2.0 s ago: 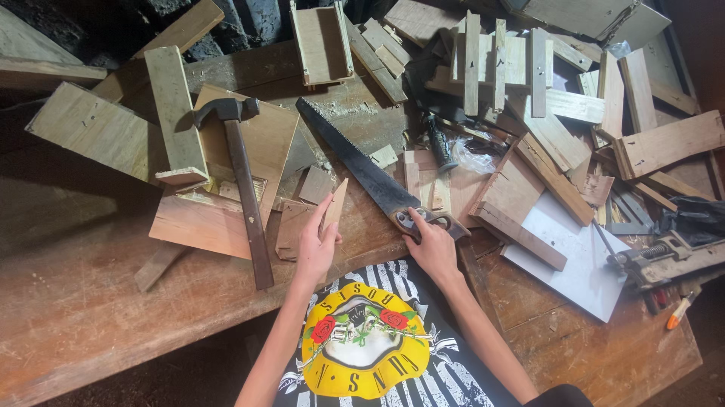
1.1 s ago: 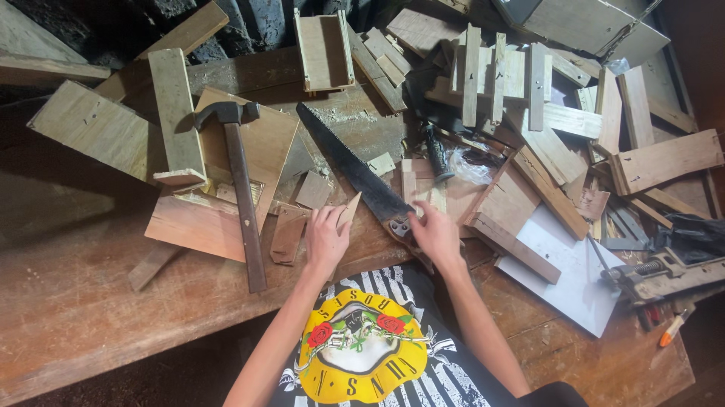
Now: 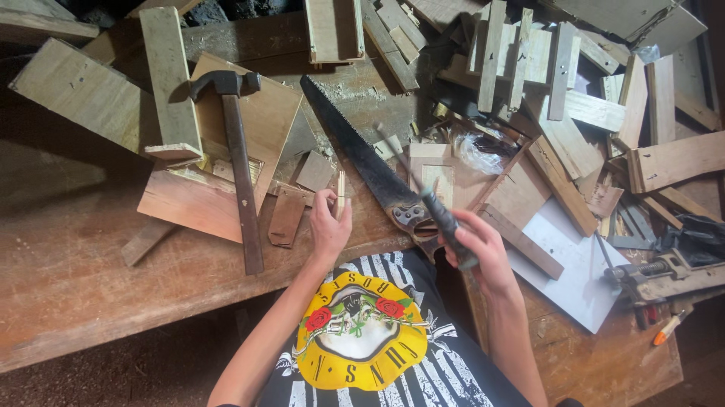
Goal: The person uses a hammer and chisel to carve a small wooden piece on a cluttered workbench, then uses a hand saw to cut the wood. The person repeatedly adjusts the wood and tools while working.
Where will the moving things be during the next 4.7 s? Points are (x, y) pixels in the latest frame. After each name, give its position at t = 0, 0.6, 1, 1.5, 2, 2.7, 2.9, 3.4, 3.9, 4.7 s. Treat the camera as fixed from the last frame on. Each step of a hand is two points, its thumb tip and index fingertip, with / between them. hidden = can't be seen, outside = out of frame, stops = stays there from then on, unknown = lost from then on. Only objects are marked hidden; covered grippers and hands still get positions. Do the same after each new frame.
black-handled chisel with blue cap: (431, 203) (407, 230) (411, 230) (408, 224) (405, 222) (386, 230) (395, 230) (402, 218) (406, 210) (378, 191)
left hand: (348, 201)/(335, 195) (355, 205)/(337, 188) (357, 205)/(340, 191) (355, 212)/(347, 192) (355, 215)/(338, 195) (361, 230)/(339, 206) (352, 223)/(339, 209) (352, 224)/(343, 209) (348, 224)/(344, 212) (347, 225)/(340, 221)
right hand: (455, 230)/(445, 209) (436, 257)/(426, 237) (441, 248)/(429, 231) (439, 246)/(428, 229) (427, 258)/(427, 226) (403, 261)/(401, 234) (414, 255)/(413, 232) (427, 243)/(426, 223) (442, 222)/(436, 212) (380, 188)/(391, 186)

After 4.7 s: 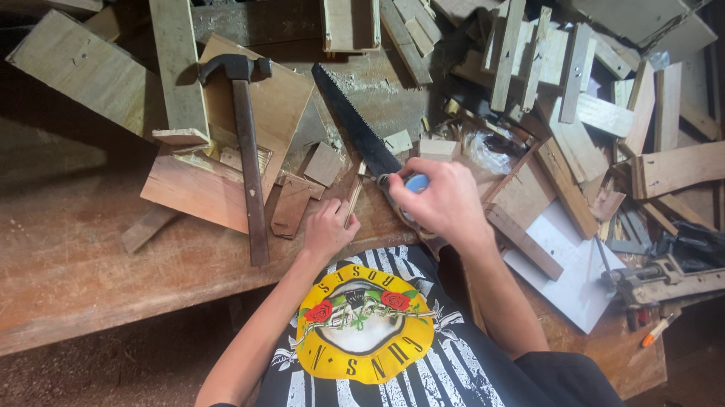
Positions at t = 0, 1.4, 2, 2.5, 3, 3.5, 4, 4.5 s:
claw hammer: (249, 157) (272, 155) (248, 157) (417, 297) (406, 314) (406, 324) (417, 266) (417, 260)
black-handled chisel with blue cap: (393, 183) (376, 206) (372, 199) (357, 209) (358, 216) (323, 210) (313, 199) (311, 197)
small pointed wooden piece: (355, 196) (358, 180) stops
left hand: (352, 216)/(345, 211) (401, 196)/(383, 201) (384, 198)/(372, 198) (381, 199)/(370, 202) (381, 198)/(370, 206) (346, 191)/(340, 199) (337, 182)/(331, 193) (334, 180)/(329, 191)
right hand: (393, 180)/(404, 179) (250, 133)/(275, 128) (234, 189)/(239, 177) (422, 310)/(420, 287) (399, 325)/(407, 299) (410, 332)/(411, 308) (397, 266)/(399, 255) (384, 251)/(390, 245)

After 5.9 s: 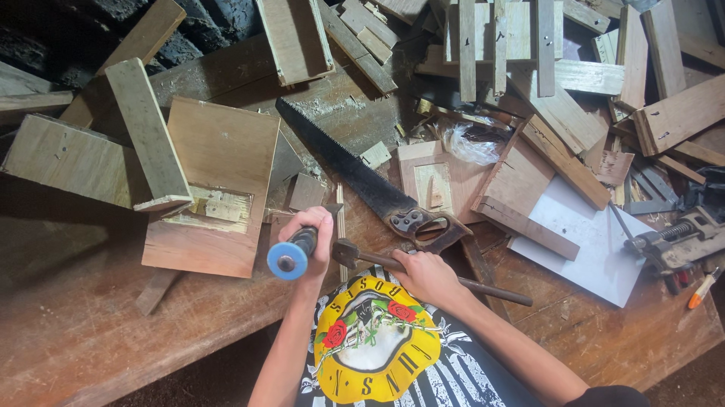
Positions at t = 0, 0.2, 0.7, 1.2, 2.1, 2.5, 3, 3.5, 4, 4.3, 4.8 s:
claw hammer: (427, 274) (427, 273) (427, 273) (425, 275) (423, 273) (421, 273) (419, 252) (465, 210) (468, 215) (471, 220) (478, 215)
black-handled chisel with blue cap: (306, 237) (310, 230) (308, 214) (320, 217) (250, 195) (270, 176) stops
wooden-handled chisel: hidden hidden hidden hidden hidden hidden hidden (453, 126) (453, 126) (458, 124) (409, 119)
left hand: (327, 215)/(322, 226) (330, 208)/(326, 218) (329, 194)/(323, 205) (339, 199)/(335, 210) (259, 164)/(242, 162) (278, 154)/(253, 149) (286, 164)/(261, 147) (429, 121)/(440, 110) (434, 122)/(429, 116) (439, 114)/(434, 112) (378, 132)/(384, 118)
right hand: (393, 273)/(396, 261) (394, 273)/(397, 261) (393, 272)/(397, 262) (394, 274)/(395, 262) (388, 272)/(391, 258) (385, 269)/(390, 261) (390, 253)/(398, 250) (453, 189)/(451, 197) (457, 181)/(452, 187) (458, 186)/(452, 191) (456, 204)/(463, 204)

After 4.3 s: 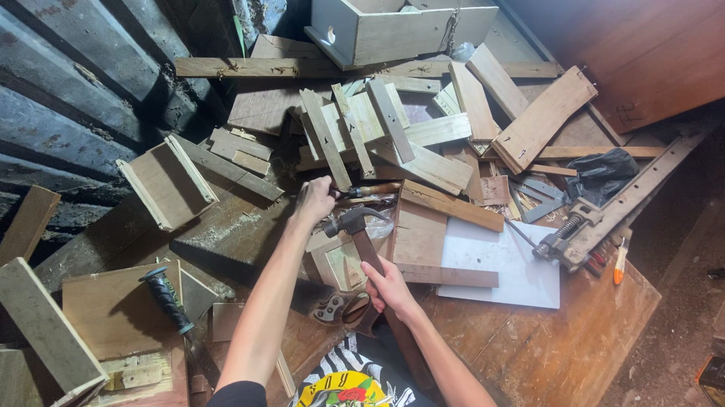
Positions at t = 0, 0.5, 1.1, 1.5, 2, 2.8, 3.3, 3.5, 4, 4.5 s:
claw hammer: (386, 291) (387, 287) (332, 339) (315, 369) (310, 356) (299, 334) (291, 331) (282, 326) (275, 347) (378, 388)
wooden-handled chisel: (357, 192) (301, 212) (306, 340) (301, 377) (276, 355) (272, 345) (266, 345) (267, 343) (281, 345) (278, 337)
small pointed wooden piece: (285, 375) (285, 375) (285, 375) (245, 385) (262, 363) (270, 349) (275, 340) (277, 339) (251, 312) (251, 312)
left hand: (334, 192)/(330, 191) (273, 237)/(275, 222) (290, 365)/(289, 352) (285, 375)/(264, 366) (304, 367)/(277, 357) (303, 370)/(276, 355) (303, 372)/(276, 355) (303, 376)/(275, 356) (288, 347)/(284, 332) (268, 323)/(268, 344)
right hand: (362, 264)/(361, 267) (363, 285)/(371, 280) (297, 358)/(303, 312) (283, 406)/(286, 367) (274, 384)/(290, 366) (269, 364)/(284, 341) (261, 361)/(273, 337) (257, 365)/(267, 336) (253, 382)/(256, 351) (350, 401)/(346, 376)

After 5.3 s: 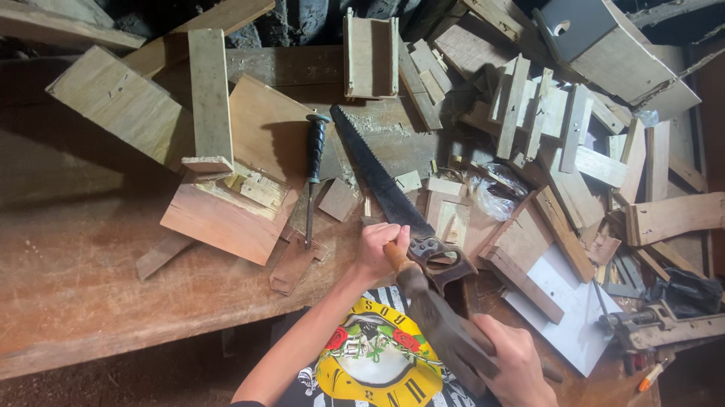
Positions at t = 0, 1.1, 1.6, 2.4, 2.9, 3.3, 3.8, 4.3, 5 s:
claw hammer: (476, 339) (465, 356) (462, 361) (458, 349) (455, 347) (457, 348) (455, 344) (459, 366) (449, 342)
right hand: (468, 349)/(473, 327) (450, 362)/(460, 342) (454, 357)/(461, 341) (458, 354)/(458, 334) (456, 361)/(458, 340) (455, 351)/(457, 335) (456, 357)/(457, 340) (456, 358)/(460, 340) (450, 348)/(452, 330)

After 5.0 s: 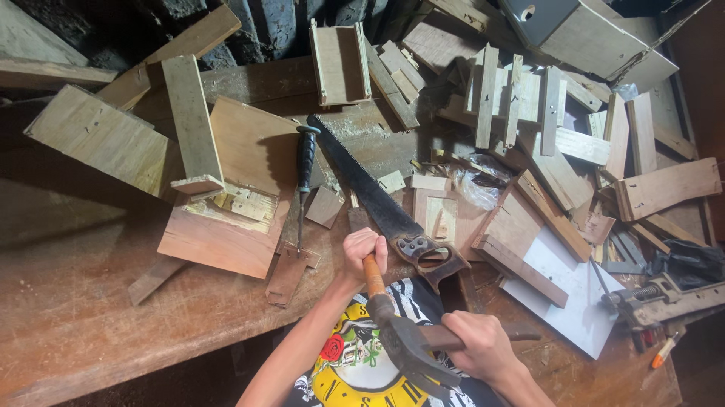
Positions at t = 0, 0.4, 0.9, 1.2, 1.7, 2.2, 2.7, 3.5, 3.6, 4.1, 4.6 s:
claw hammer: (447, 338) (462, 306) (448, 298) (443, 297) (441, 295) (447, 298) (449, 300) (467, 342) (465, 350) (457, 345) (449, 331)
wooden-handled chisel: (369, 258) (327, 231) (324, 216) (298, 209) (339, 249) (362, 262) (376, 259) (384, 258) stops
left hand: (382, 234)/(374, 253) (337, 204)/(344, 226) (330, 190)/(335, 216) (297, 180)/(305, 205) (354, 224)/(357, 242) (377, 239)/(374, 250) (391, 236)/(382, 252) (395, 231)/(386, 251) (393, 231)/(385, 251) stops
right hand: (450, 344)/(449, 325) (432, 299)/(433, 282) (408, 286)/(416, 279) (408, 286)/(414, 278) (408, 285)/(413, 277) (411, 288)/(415, 281) (412, 288)/(415, 280) (453, 334)/(460, 318) (450, 338)/(460, 323) (450, 338)/(453, 322) (451, 331)/(451, 316)

